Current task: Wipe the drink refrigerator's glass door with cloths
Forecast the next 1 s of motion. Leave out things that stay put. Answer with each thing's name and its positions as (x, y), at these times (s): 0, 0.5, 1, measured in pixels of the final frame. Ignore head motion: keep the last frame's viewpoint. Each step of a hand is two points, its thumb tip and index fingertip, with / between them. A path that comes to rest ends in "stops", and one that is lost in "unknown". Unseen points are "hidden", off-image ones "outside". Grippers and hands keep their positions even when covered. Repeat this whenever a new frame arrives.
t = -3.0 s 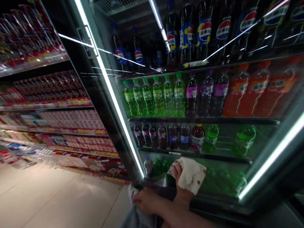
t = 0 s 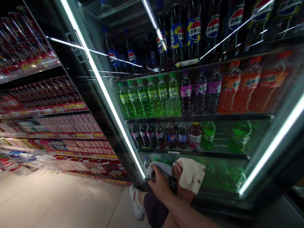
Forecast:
gray cloth: (161, 169) (192, 175) (259, 187)

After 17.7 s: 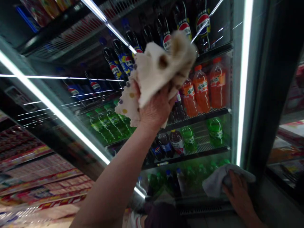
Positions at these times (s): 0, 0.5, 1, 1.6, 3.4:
cream polka-dot cloth: (157, 75) (237, 161) (199, 184) (189, 179) (191, 179)
gray cloth: (223, 179) (218, 183) (236, 180) (213, 151) (240, 190)
left hand: (169, 95)/(160, 77) (221, 159)/(232, 153) (191, 190)/(193, 183) (190, 189)/(186, 180) (190, 190)/(188, 183)
right hand: (223, 184)/(228, 171) (225, 186)/(228, 173) (229, 188)/(235, 174) (202, 163)/(202, 155) (235, 177)/(238, 176)

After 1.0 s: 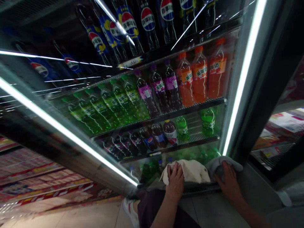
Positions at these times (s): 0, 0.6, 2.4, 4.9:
cream polka-dot cloth: (189, 171) (180, 168) (182, 168) (157, 213)
gray cloth: (222, 166) (205, 141) (225, 175) hidden
left hand: (182, 177)/(184, 171) (181, 177)/(177, 168) (180, 177)/(179, 171) (145, 213)/(147, 202)
right hand: (216, 173)/(222, 161) (194, 152)/(194, 145) (222, 164)/(224, 163) unknown

